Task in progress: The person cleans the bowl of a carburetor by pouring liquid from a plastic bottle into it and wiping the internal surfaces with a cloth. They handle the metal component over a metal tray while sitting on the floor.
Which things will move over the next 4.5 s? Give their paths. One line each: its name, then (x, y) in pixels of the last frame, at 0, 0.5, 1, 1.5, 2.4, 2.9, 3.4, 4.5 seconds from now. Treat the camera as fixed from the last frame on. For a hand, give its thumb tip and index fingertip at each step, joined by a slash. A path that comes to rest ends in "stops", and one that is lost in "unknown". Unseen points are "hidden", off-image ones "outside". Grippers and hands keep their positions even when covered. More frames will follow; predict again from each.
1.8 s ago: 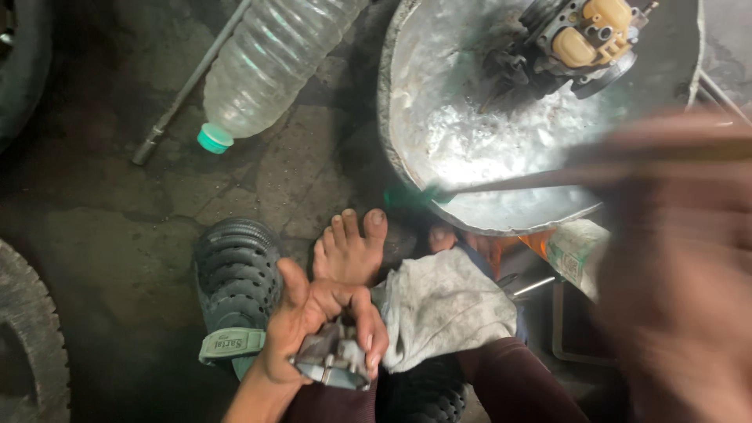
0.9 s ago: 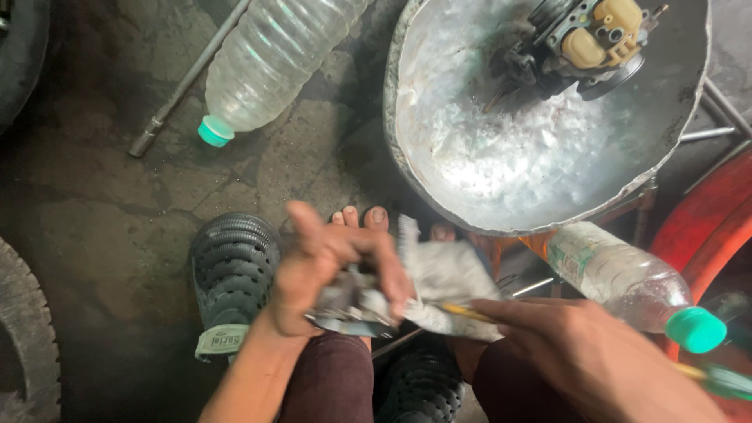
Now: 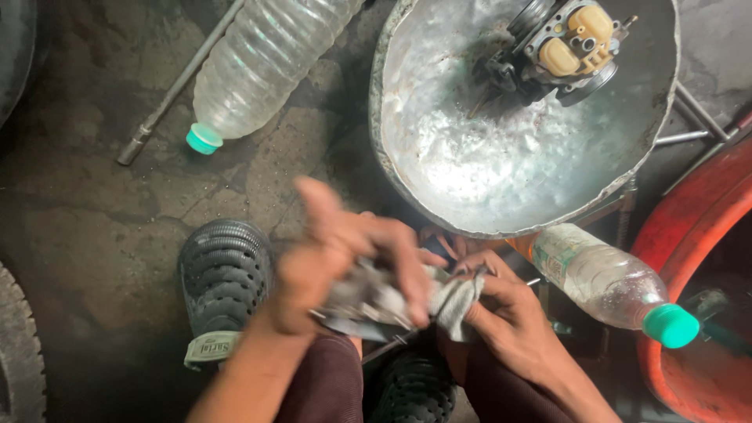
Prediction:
metal carburetor float bowl: (358, 305) (371, 257) (392, 265) (360, 257) (370, 259) (376, 255) (374, 261) (389, 258)
grey-white cleaning cloth: (449, 300) (460, 298) (425, 303) (389, 272) (390, 273) (398, 268) (392, 270) (406, 277)
green-handled screwdriver with yellow shaft: (562, 350) (561, 339) (560, 326) (538, 325) (564, 351) (586, 349) (578, 355) hidden
left hand: (339, 250)/(410, 307) (299, 176)/(375, 218) (344, 184)/(402, 238) (309, 207)/(359, 233) (314, 215)/(371, 240) (320, 206)/(372, 218) (324, 202)/(378, 230) (347, 207)/(389, 233)
right hand: (455, 303)/(447, 291) (467, 302)/(453, 283) (468, 328)/(431, 288) (397, 293)/(383, 257) (406, 306)/(390, 273) (416, 299)/(404, 262) (422, 312)/(398, 268) (406, 290)/(406, 286)

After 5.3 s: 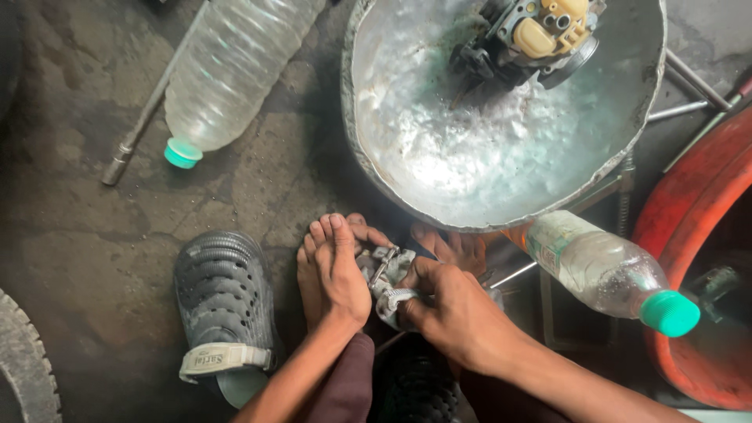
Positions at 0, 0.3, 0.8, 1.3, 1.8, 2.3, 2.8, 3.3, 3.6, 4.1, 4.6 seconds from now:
metal carburetor float bowl: (381, 269) (379, 264) (359, 257) (357, 267) (363, 275) (330, 256) (355, 255) (387, 253) (399, 254) (403, 260) (403, 259)
grey-white cleaning cloth: (396, 291) (396, 289) (394, 289) (401, 283) (395, 281) (385, 287) (394, 315) stops
green-handled screwdriver with yellow shaft: hidden hidden (566, 353) (563, 337) (578, 341) (517, 277) stops
plastic bottle of orange liquid with green cap: (595, 266) (595, 266) (595, 266) (595, 266) (595, 266) (595, 266) (600, 252) (600, 303) (532, 292) stops
left hand: (334, 219)/(379, 245) (342, 212)/(382, 239) (294, 208)/(357, 231) (293, 194)/(363, 236) (313, 194)/(377, 251) (240, 191)/(322, 218) (257, 170)/(347, 211) (296, 154)/(391, 210) (319, 153)/(401, 211) (333, 157)/(409, 223) (326, 157)/(403, 218)
right hand: (405, 308)/(400, 296) (404, 298)/(399, 293) (428, 313)/(415, 295) (442, 302)/(435, 293) (435, 300)/(419, 283) (445, 328)/(409, 285) (549, 274)/(580, 247) (588, 333)/(606, 227) (545, 349)/(529, 238) (556, 345)/(525, 232) (558, 351)/(532, 238)

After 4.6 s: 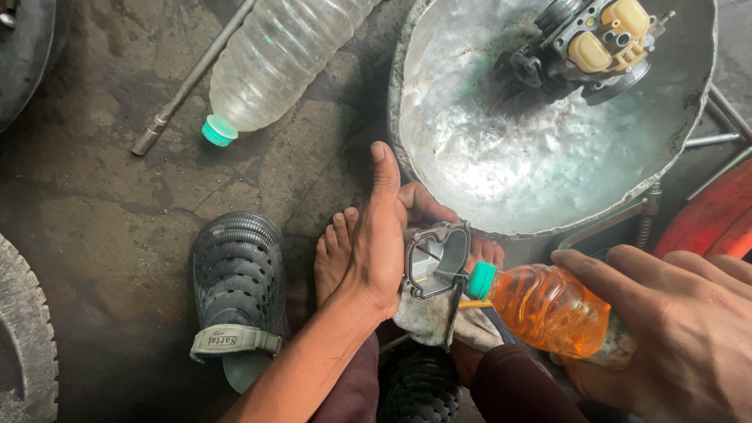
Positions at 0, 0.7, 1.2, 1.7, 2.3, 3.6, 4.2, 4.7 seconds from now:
metal carburetor float bowl: (437, 260) (410, 250) (403, 250) (414, 300) (359, 301) (368, 303) (388, 313) (396, 312)
grey-white cleaning cloth: (439, 318) (439, 318) (439, 318) (439, 318) (442, 296) (429, 262) (437, 268) (436, 259)
green-handled screwdriver with yellow shaft: (479, 303) (479, 303) (479, 303) (524, 296) (524, 305) (504, 304) hidden hidden
plastic bottle of orange liquid with green cap: (562, 311) (705, 250) (629, 282) (615, 283) stops
left hand: (373, 148)/(440, 219) (341, 148)/(420, 212) (328, 150)/(408, 211) (392, 186)/(435, 264) (341, 196)/(375, 276) (377, 225)/(400, 231) (410, 239)/(426, 249) (403, 234)/(425, 245)
right hand: (581, 371)/(563, 254) (640, 345)/(666, 262) (569, 281)/(661, 251) (517, 314)/(523, 288) (547, 325)/(536, 296) (518, 328)/(505, 294) (437, 312)/(439, 242) (434, 274)/(425, 257)

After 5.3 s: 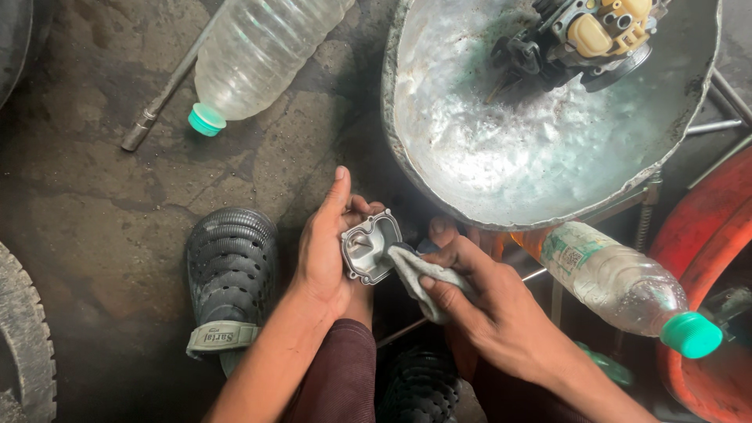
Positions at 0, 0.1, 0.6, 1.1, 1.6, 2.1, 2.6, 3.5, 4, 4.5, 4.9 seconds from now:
metal carburetor float bowl: (371, 247) (374, 247) (392, 259) (398, 256) (401, 259) (399, 255) (401, 251) (403, 247) (403, 251) (388, 248) (370, 236)
grey-white cleaning cloth: (425, 280) (425, 280) (417, 274) (418, 277) (419, 277) (414, 273) (414, 261) (419, 267) (415, 270) (416, 270) (431, 284)
green-handled screwdriver with yellow shaft: (570, 343) (574, 341) (579, 345) (620, 357) (593, 340) (593, 342) (586, 316) (587, 342) (588, 350) (597, 338) (615, 343)
left hand: (335, 173)/(360, 207) (336, 174)/(363, 206) (356, 172)/(392, 218) (362, 188)/(393, 215) (405, 201)/(401, 209) (396, 191)/(400, 207) (390, 188)/(398, 209) (420, 182)/(399, 196) (422, 199)/(388, 201) (365, 172)/(381, 196) (329, 162)/(362, 184)
right hand: (433, 282)/(428, 264) (434, 284)/(425, 262) (430, 280)/(436, 265) (420, 263)/(438, 264) (421, 269)/(440, 267) (420, 269)/(436, 260) (430, 262)/(442, 252) (437, 280)/(432, 255) (437, 286)/(426, 262) (443, 292)/(432, 267) (464, 302)/(453, 275)

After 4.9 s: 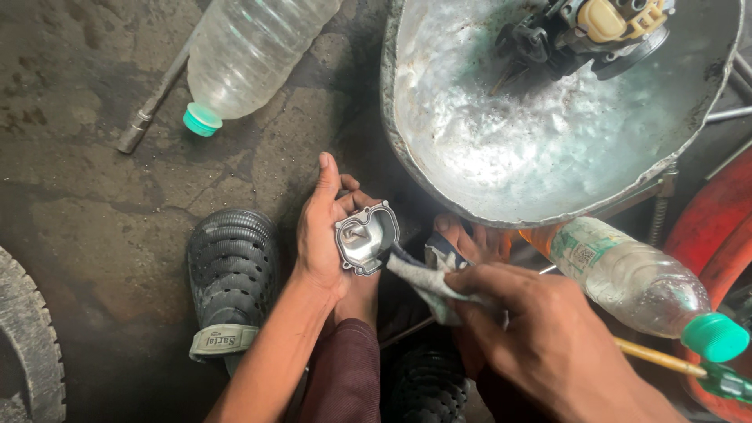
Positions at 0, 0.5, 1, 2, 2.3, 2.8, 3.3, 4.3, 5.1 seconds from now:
metal carburetor float bowl: (367, 236) (388, 244) (388, 236) (377, 216) (387, 220) (386, 224) (387, 226) (377, 226) (384, 228)
grey-white cleaning cloth: (432, 282) (404, 273) (408, 279) (415, 259) (409, 251) (408, 248) (408, 248) (395, 248) (414, 249)
green-handled screwdriver with yellow shaft: (629, 348) (617, 370) (611, 359) (600, 338) (589, 329) (593, 333) (595, 337) (583, 319) (591, 310)
left hand: (320, 161)/(356, 182) (335, 168)/(370, 186) (375, 196)/(370, 189) (343, 194)/(373, 170) (351, 203)/(388, 179) (352, 215)/(385, 180) (350, 218)/(385, 179) (341, 218)/(371, 180) (351, 207)/(375, 178)
right hand: (466, 304)/(454, 277) (420, 282)/(426, 275) (405, 272)/(409, 278) (434, 274)/(436, 252) (422, 261)/(425, 237) (416, 255)/(425, 240) (418, 260)/(426, 243) (404, 256)/(403, 241) (441, 258)/(430, 234)

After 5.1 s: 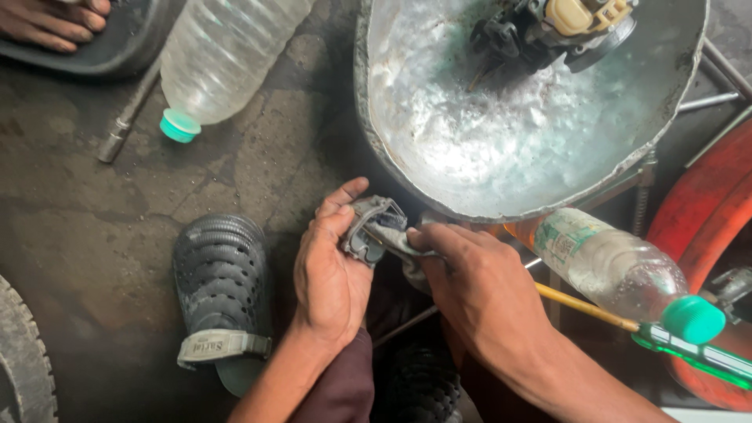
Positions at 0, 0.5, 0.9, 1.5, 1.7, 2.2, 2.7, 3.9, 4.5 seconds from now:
metal carburetor float bowl: (372, 229) (373, 232) (371, 230) (375, 236) (375, 238) (372, 242) (387, 240) (387, 247) (342, 239)
grey-white cleaning cloth: (402, 249) (403, 247) (398, 248) (408, 249) (415, 253) (413, 259) (407, 256) (402, 253) (431, 293)
green-handled screwdriver with yellow shaft: (576, 304) (575, 293) (572, 304) (582, 314) (609, 322) (614, 320) (598, 307) (577, 316) hidden
left hand: (338, 209)/(362, 180) (341, 206)/(367, 180) (339, 205)/(365, 178) (344, 206)/(371, 180) (346, 203)/(370, 187) (346, 207)/(364, 200) (355, 208)/(379, 197) (360, 215)/(382, 200) (308, 204)/(337, 204)
right hand: (428, 258)/(417, 234) (431, 266)/(420, 238) (427, 275)/(415, 252) (437, 268)/(427, 242) (447, 275)/(438, 252) (447, 284)/(438, 271) (444, 283)/(422, 255) (435, 274)/(416, 252) (453, 309)/(445, 286)

